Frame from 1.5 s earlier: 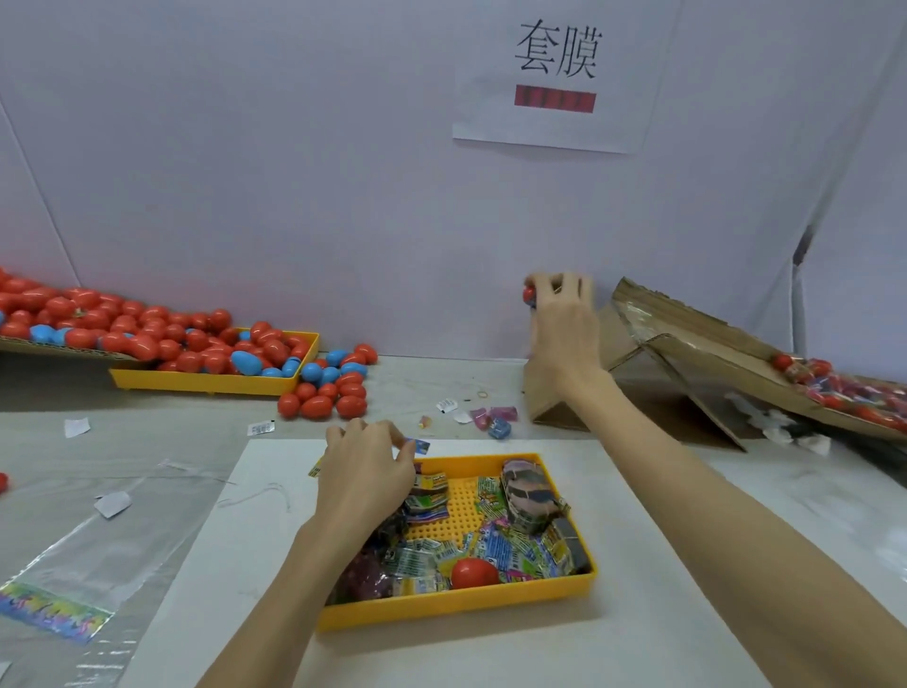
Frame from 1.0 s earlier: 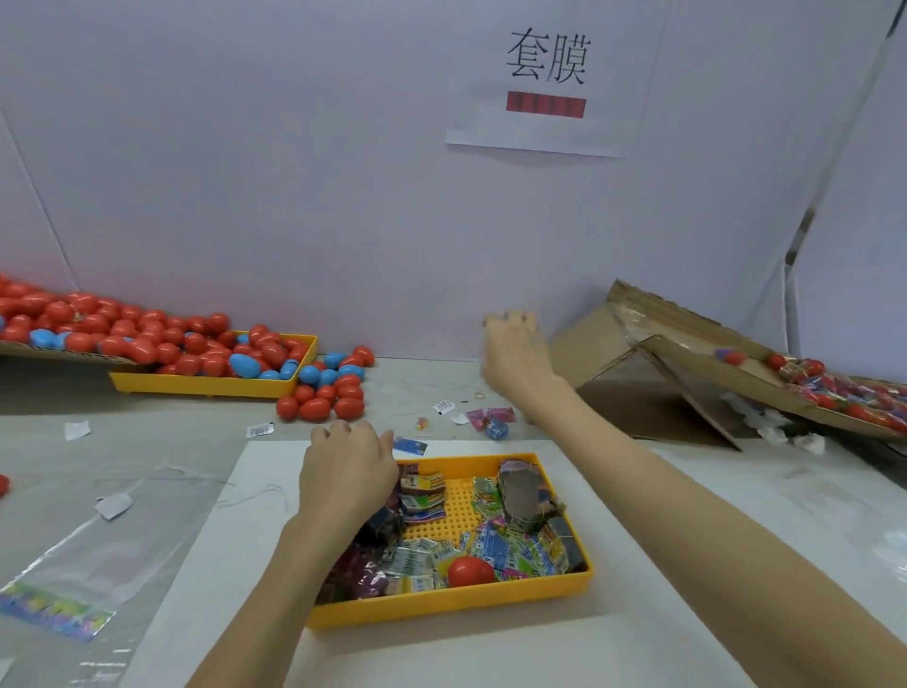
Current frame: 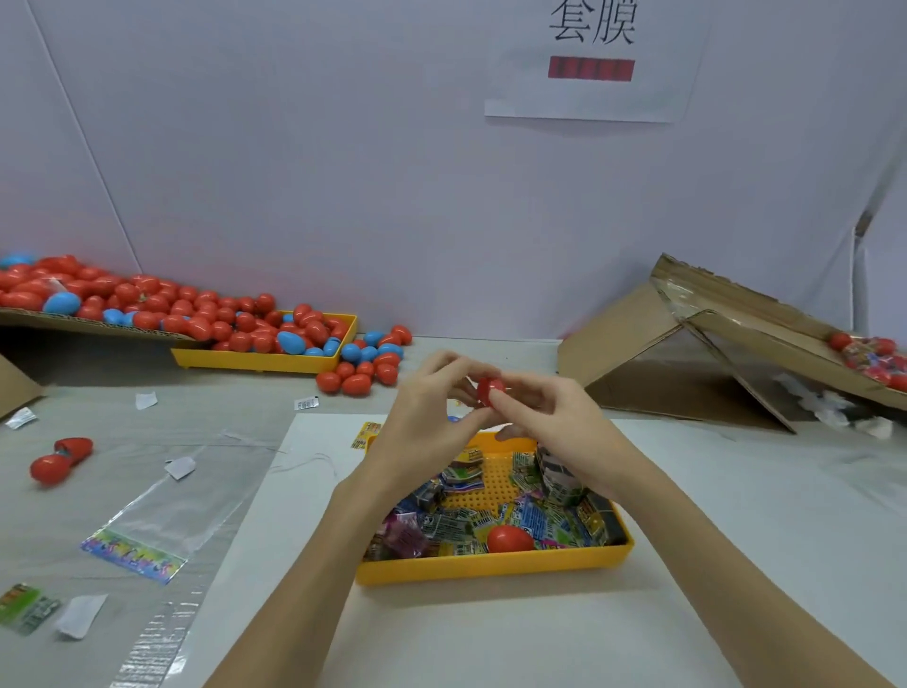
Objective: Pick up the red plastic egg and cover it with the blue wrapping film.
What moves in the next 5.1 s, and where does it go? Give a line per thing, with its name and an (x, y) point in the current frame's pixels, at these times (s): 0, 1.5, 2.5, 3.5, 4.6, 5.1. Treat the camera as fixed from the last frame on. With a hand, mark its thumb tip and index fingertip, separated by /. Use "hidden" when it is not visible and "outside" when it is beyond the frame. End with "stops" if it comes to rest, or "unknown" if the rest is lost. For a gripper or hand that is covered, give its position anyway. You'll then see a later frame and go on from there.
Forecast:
red plastic egg: (489, 390) (469, 389) (475, 419) (512, 406) (491, 427) (470, 412)
blue wrapping film: hidden (528, 514) (521, 408) (518, 490) (538, 438) (521, 432)
left hand: (501, 408)/(500, 374) (452, 368)/(478, 377) (520, 413)/(512, 426) (503, 397)/(515, 394) (532, 401)/(508, 448) (512, 408)/(506, 417)
right hand: (492, 392)/(477, 380) (520, 532)/(521, 500) (556, 382)/(526, 391) (564, 400)/(554, 393) (508, 441)/(518, 435) (552, 402)/(528, 397)

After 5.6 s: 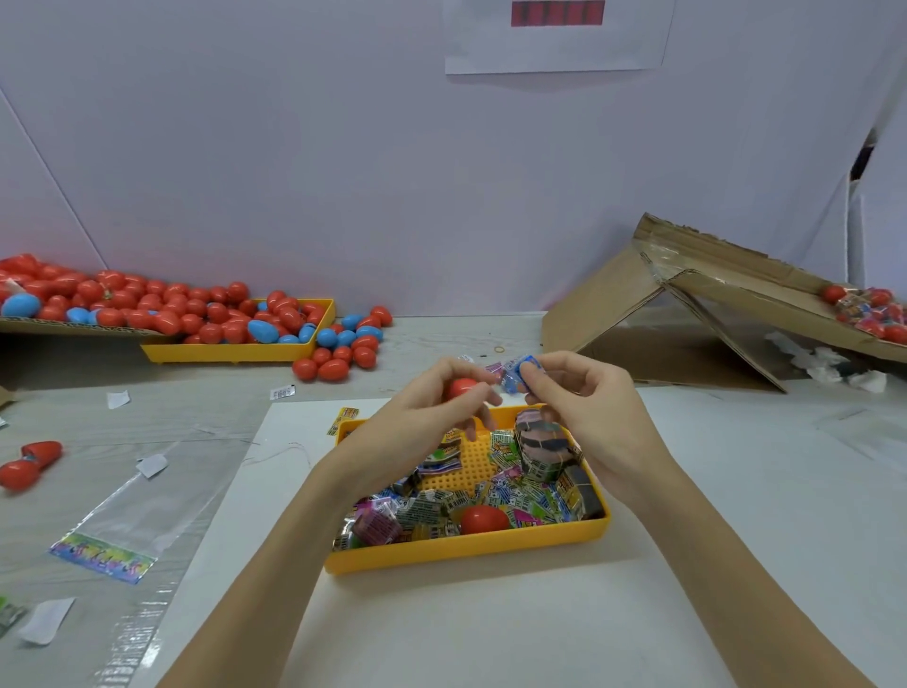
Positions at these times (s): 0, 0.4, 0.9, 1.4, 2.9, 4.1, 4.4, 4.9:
red plastic egg: (462, 389) (482, 376) (485, 377) (481, 374) (464, 368) (493, 365) (500, 373) (502, 376)
blue wrapping film: (520, 372) (510, 375) (510, 375) (508, 372) (488, 360) (512, 368) (516, 380) (509, 386)
left hand: (493, 395)/(492, 381) (506, 391)/(488, 361) (506, 394)/(489, 361) (506, 389)/(487, 356) (502, 382)/(464, 343) (488, 382)/(489, 337) (496, 385)/(496, 338) (501, 386)/(502, 343)
right hand: (525, 362)/(516, 366) (523, 365)/(510, 367) (521, 366)/(508, 369) (514, 365)/(500, 374) (498, 382)/(497, 372) (505, 378)/(486, 378) (512, 368)/(486, 375) (512, 364)/(483, 369)

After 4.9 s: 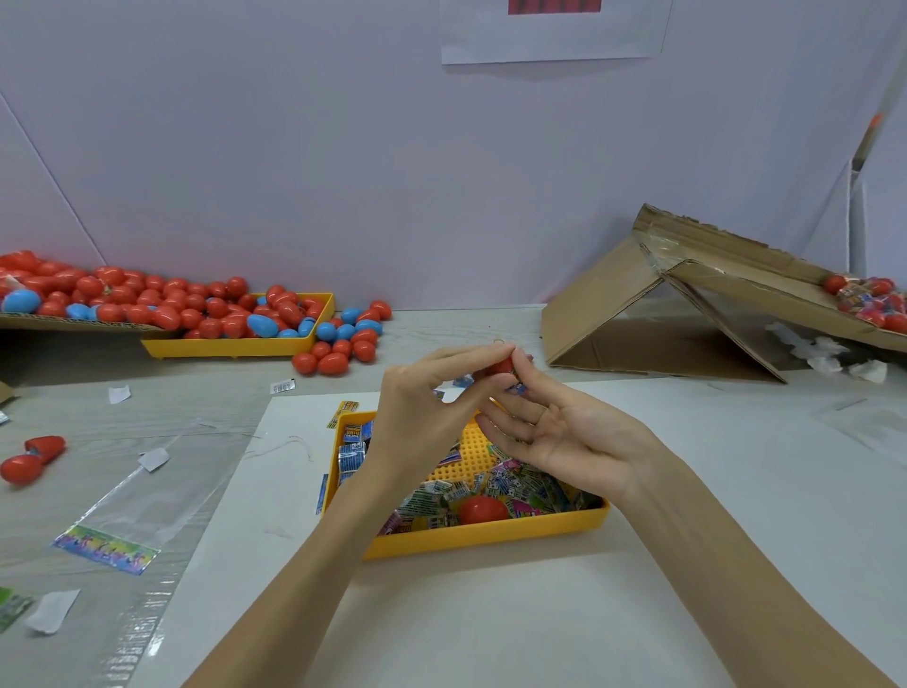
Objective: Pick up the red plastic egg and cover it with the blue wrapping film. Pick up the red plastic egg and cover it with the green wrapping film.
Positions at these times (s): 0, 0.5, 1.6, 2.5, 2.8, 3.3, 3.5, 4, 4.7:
red plastic egg: (500, 367) (503, 367) (721, 259) hidden hidden hidden hidden hidden hidden
blue wrapping film: (507, 377) (511, 376) (734, 260) hidden hidden hidden hidden hidden hidden
red plastic egg: (364, 352) (364, 352) (364, 352) (389, 337) (443, 373) (399, 371) (380, 367) (404, 358) (422, 369)
left hand: (499, 377)/(500, 335) (493, 373)/(501, 338) (417, 339)/(438, 369) (372, 365)/(382, 360) (465, 362)/(459, 370) (395, 358)/(420, 353) (390, 338)/(403, 340) (406, 334)/(418, 348) (420, 339)/(432, 356)
right hand: (510, 355)/(481, 361) (507, 351)/(483, 352) (557, 296)/(543, 286) (395, 345)/(401, 345) (441, 396)/(457, 363) (445, 422)/(442, 407) (428, 454)/(421, 435) (438, 439)/(444, 434) (442, 441)/(445, 435)

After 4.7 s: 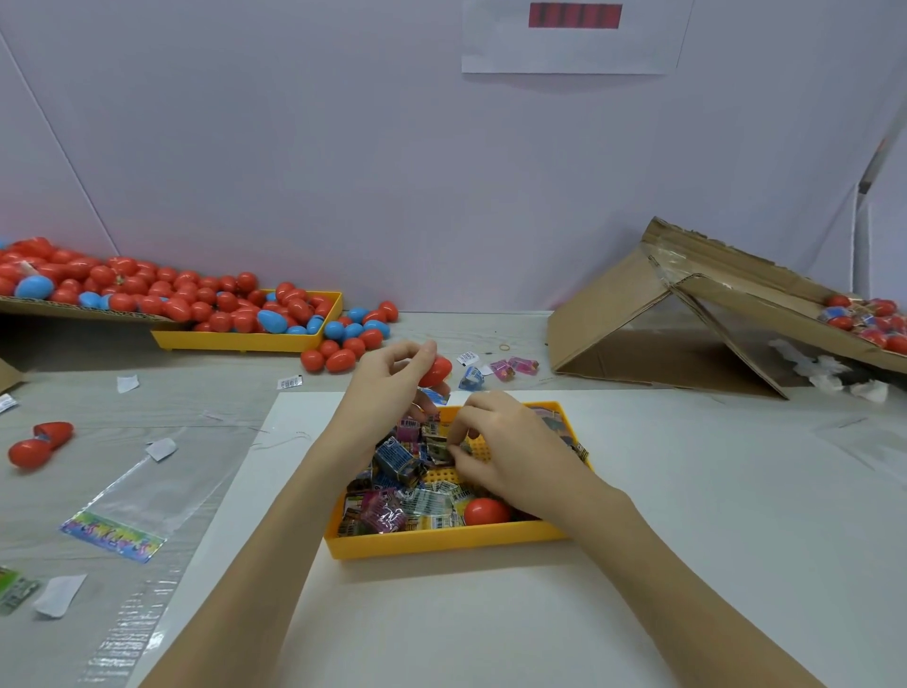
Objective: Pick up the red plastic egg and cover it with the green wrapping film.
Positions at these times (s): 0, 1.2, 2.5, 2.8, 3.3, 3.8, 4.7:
red plastic egg: (435, 370) (456, 397) (505, 386) (506, 385) (496, 376) (485, 359) (486, 365)
green wrapping film: (451, 447) (505, 373) (515, 371) (515, 368) (507, 362) (501, 352) (499, 360)
left hand: (431, 341)/(442, 358) (505, 401)/(495, 376) (511, 398)/(497, 369) (510, 394)/(495, 360) (501, 384)/(495, 356) (489, 360)/(487, 339) (504, 383)/(479, 344)
right hand: (449, 443)/(452, 437) (512, 363)/(503, 364) (530, 349)/(519, 375) (526, 349)/(516, 369) (522, 347)/(509, 365) (518, 358)/(513, 361) (506, 370)/(492, 359)

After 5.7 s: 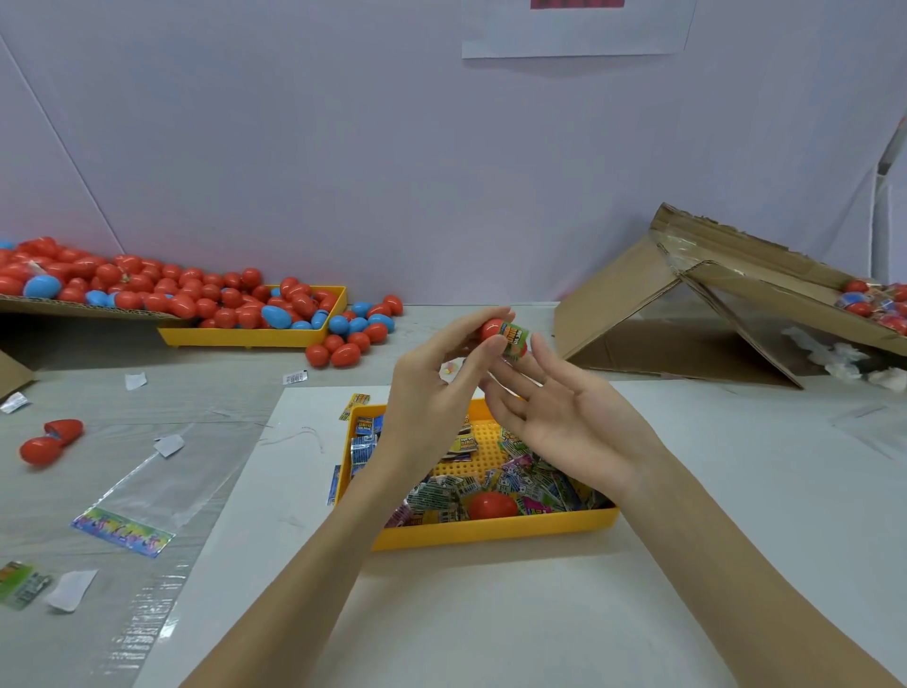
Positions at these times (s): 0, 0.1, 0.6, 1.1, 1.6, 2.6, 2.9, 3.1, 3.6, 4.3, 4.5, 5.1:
red plastic egg: (500, 335) (502, 335) (503, 337) (515, 339) (507, 344) (509, 351) (501, 337) (509, 335) (512, 336) (507, 346) (504, 346) (513, 339)
left hand: (493, 338)/(501, 309) (494, 339)/(500, 304) (508, 345)/(504, 312) (499, 333)/(510, 314) (488, 329)/(509, 321) (499, 362)/(498, 325) (487, 352)/(482, 314) (490, 353)/(485, 319) (497, 361)/(498, 321) (483, 351)/(489, 327) (478, 355)/(483, 332) (498, 353)/(504, 321)
right hand: (524, 338)/(491, 345) (519, 341)/(484, 343) (524, 333)/(470, 348) (527, 331)/(482, 347) (518, 342)/(482, 347) (529, 341)/(508, 336) (508, 353)/(505, 317) (516, 348)/(512, 318) (511, 354)/(516, 322) (515, 353)/(509, 329) (508, 354)/(506, 332) (515, 353)/(515, 329)

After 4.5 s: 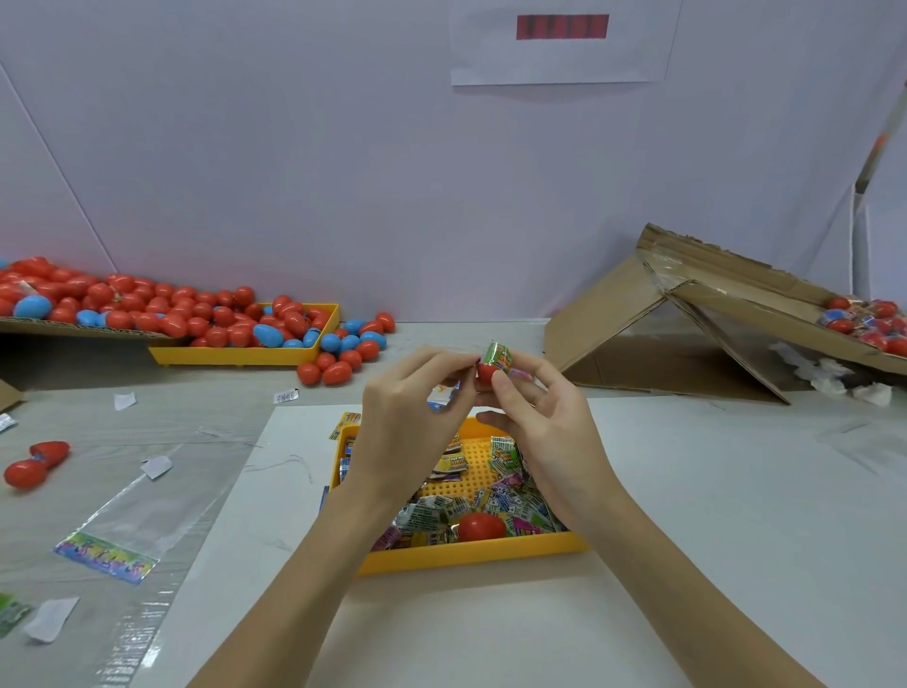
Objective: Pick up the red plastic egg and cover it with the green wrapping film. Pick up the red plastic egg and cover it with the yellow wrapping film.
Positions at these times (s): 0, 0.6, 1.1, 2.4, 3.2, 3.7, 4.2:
red plastic egg: hidden hidden hidden hidden (366, 346) (426, 365) (423, 361)
left hand: (466, 375)/(471, 352) (485, 373)/(491, 342) (484, 380)/(480, 341) (409, 351)/(432, 369) (373, 391)/(362, 388) (421, 384)/(413, 346) (436, 361)/(434, 338)
right hand: (495, 374)/(494, 352) (502, 374)/(503, 349) (501, 370)/(502, 344) (677, 258)/(665, 223) (372, 359)/(356, 342) (401, 375)/(422, 364) (472, 406)/(463, 395)

